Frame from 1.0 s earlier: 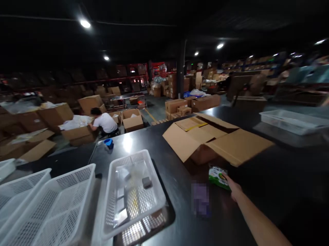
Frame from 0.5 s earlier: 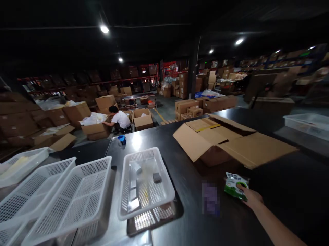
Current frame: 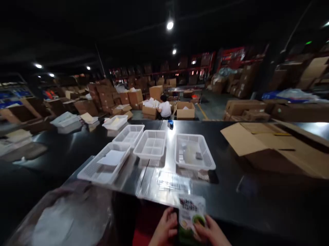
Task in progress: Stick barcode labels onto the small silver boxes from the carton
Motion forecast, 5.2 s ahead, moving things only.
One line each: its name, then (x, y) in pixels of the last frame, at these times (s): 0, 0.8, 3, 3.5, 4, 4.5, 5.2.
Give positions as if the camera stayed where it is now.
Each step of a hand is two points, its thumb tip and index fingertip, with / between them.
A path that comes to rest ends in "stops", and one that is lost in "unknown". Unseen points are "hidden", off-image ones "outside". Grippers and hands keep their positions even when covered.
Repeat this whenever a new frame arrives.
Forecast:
green and white snack packet: (192, 217) outside (287, 189) stops
smartphone: (247, 187) (247, 187) (286, 206) (268, 185) (249, 172) (239, 167) (245, 174)
left hand: (172, 211)/(172, 206) outside (293, 192)/(281, 188) (274, 174)/(259, 170) (243, 154)/(241, 157) (237, 148)/(235, 154) (249, 154)/(242, 161)
right hand: (184, 230)/(182, 217) outside (300, 214)/(305, 208) (291, 187)/(276, 180) (262, 170)/(255, 166) (246, 176)/(244, 163) (249, 176)/(252, 169)

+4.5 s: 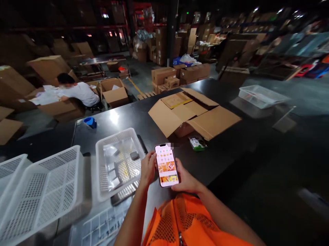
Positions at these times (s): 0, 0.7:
smartphone: (167, 165) (177, 159)
left hand: (158, 153)/(159, 156) (171, 147)/(168, 155)
right hand: (172, 189)/(169, 162) (175, 176)/(176, 161)

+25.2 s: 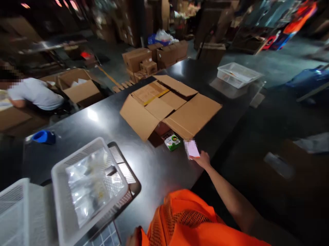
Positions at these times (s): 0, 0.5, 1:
smartphone: (192, 149) (191, 146) (178, 157)
right hand: (191, 157)/(199, 153) (189, 152)/(194, 150) (176, 172)/(184, 161)

